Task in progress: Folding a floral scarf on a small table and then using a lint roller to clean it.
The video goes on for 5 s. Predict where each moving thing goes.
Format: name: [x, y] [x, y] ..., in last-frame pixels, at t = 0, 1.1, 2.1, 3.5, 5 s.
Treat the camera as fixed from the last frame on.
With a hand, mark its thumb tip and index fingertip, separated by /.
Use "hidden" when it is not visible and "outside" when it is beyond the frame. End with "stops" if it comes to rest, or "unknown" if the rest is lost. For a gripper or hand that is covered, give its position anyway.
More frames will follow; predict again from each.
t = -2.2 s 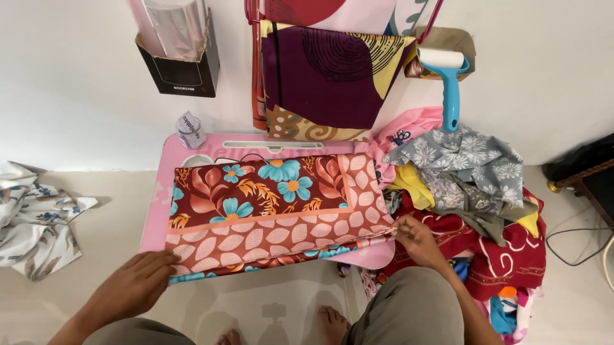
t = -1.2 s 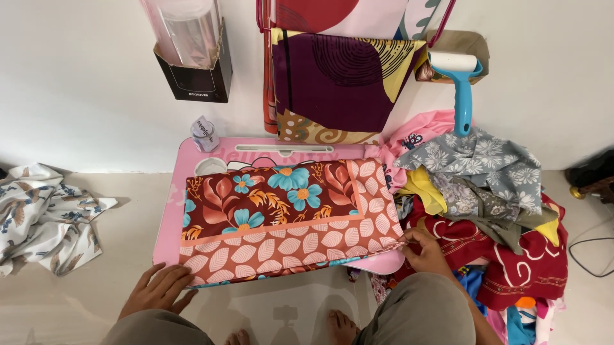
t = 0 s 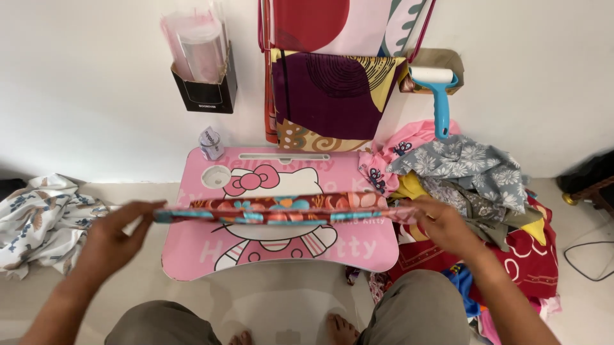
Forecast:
maroon floral scarf: [280, 208] [235, 197] [270, 235] [272, 231] [247, 197]
left hand: [150, 221]/[161, 206] [18, 153]/[43, 141] [183, 191]/[187, 180] [190, 188]/[190, 184] [43, 188]/[48, 175]
right hand: [415, 214]/[401, 203] [426, 203]/[424, 196] [359, 202]/[359, 194] [360, 195]/[358, 188] [444, 194]/[452, 189]

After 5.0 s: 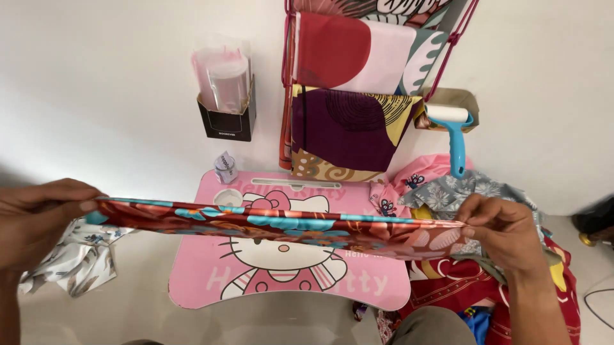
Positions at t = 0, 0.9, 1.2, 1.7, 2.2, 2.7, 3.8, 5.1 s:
maroon floral scarf: [278, 226] [287, 253] [290, 245] [291, 237] stops
left hand: [84, 206]/[92, 194] [200, 206]/[203, 201] [208, 199]/[211, 195] [242, 246]/[239, 222] [217, 252]/[205, 224] [199, 256]/[189, 262] [185, 264]/[179, 240] [223, 285]/[207, 246]
right hand: [467, 233]/[476, 229] [373, 209]/[375, 203] [371, 208]/[371, 204] [349, 242]/[356, 220] [358, 239]/[370, 215] [362, 261]/[369, 232] [361, 260]/[369, 231] [363, 264]/[371, 237]

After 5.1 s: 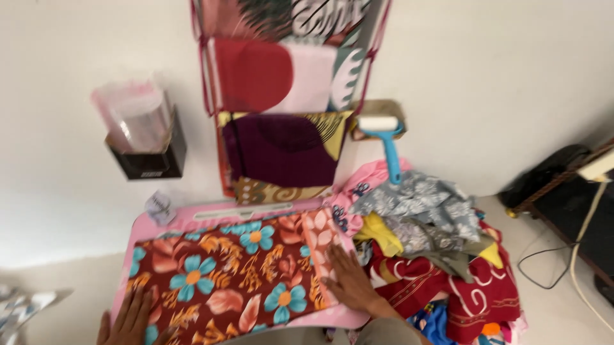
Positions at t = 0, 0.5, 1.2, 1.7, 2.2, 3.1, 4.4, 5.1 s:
blue lint roller: [386, 138] [392, 142] [316, 278] [257, 241] [242, 316] [198, 293] [221, 278] [341, 258]
right hand: [322, 277]/[327, 248] [397, 168]/[412, 161] [328, 313]/[326, 281] [262, 262]/[261, 241] outside/[253, 314] [205, 315]/[208, 291] [253, 270]/[235, 262] [369, 256]/[353, 249]

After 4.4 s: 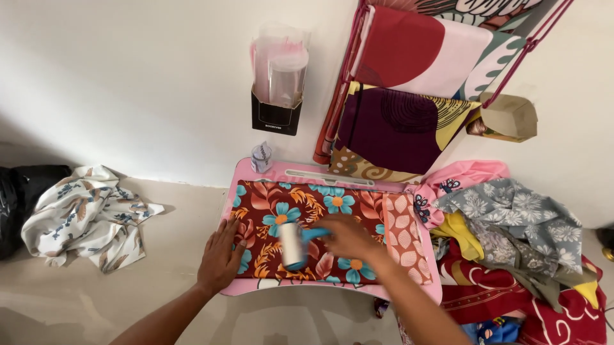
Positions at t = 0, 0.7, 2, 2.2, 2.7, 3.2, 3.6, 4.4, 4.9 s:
blue lint roller: [302, 239] [417, 248] [434, 242] [392, 229] [275, 214] [427, 212] [333, 230] [255, 217] [248, 215]
left hand: [243, 243]/[237, 221] [244, 237]/[238, 219] [228, 243]/[228, 222] [225, 234]/[226, 215] [233, 233]/[236, 213] [230, 234]/[230, 211] [220, 219]/[217, 204] [219, 216]/[215, 202] [213, 211]/[211, 199]
right hand: [330, 239]/[314, 228] [445, 254]/[428, 243] [462, 247]/[449, 236] [417, 236]/[408, 223] [298, 211]/[283, 201] [459, 219]/[442, 207] [355, 240]/[341, 225] [254, 234]/[261, 222] [245, 235]/[254, 219]

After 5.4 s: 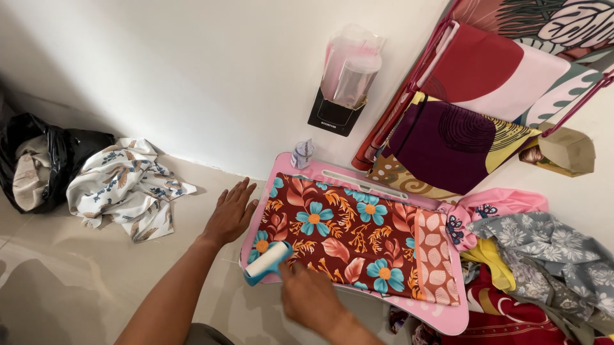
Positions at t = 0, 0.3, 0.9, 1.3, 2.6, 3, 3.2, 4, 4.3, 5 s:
blue lint roller: [272, 265] [292, 249] [465, 276] [390, 238] [435, 223] [407, 239] [401, 212] [356, 206] [330, 202] [293, 194]
left hand: [254, 202]/[253, 185] [262, 233]/[268, 210] [261, 232]/[266, 208] [276, 229]/[280, 206] [275, 242]/[276, 212] [276, 241]/[275, 211] [275, 241]/[275, 212] [277, 238]/[276, 209] [278, 238]/[276, 210] [272, 231]/[270, 204]
right hand: [290, 288]/[285, 268] [317, 247]/[304, 239] [494, 285]/[481, 274] [416, 244]/[404, 231] [440, 238]/[443, 231] [416, 257]/[418, 242] [409, 228]/[410, 217] [359, 219]/[360, 208] [330, 220]/[333, 213] [314, 201]/[308, 185]

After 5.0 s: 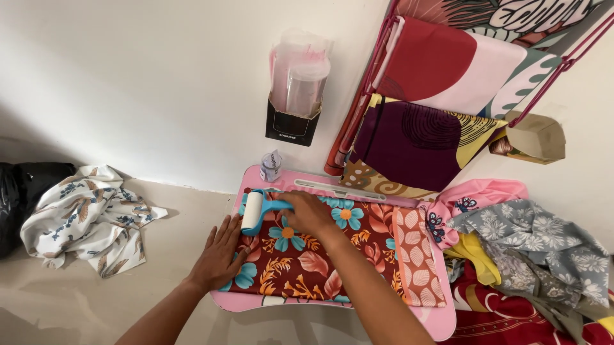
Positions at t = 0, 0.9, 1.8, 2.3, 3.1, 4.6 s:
blue lint roller: [263, 208] [356, 233] [440, 270] [265, 269] [442, 282] [384, 282]
left hand: [246, 249]/[241, 220] [243, 246]/[237, 215] [234, 249]/[222, 217] [229, 247]/[241, 224] [225, 256]/[229, 237] [285, 267]/[278, 247]
right hand: [286, 212]/[278, 196] [379, 235]/[370, 226] [472, 280]/[462, 267] [290, 271]/[283, 264] [478, 297]/[466, 287] [395, 297]/[398, 285]

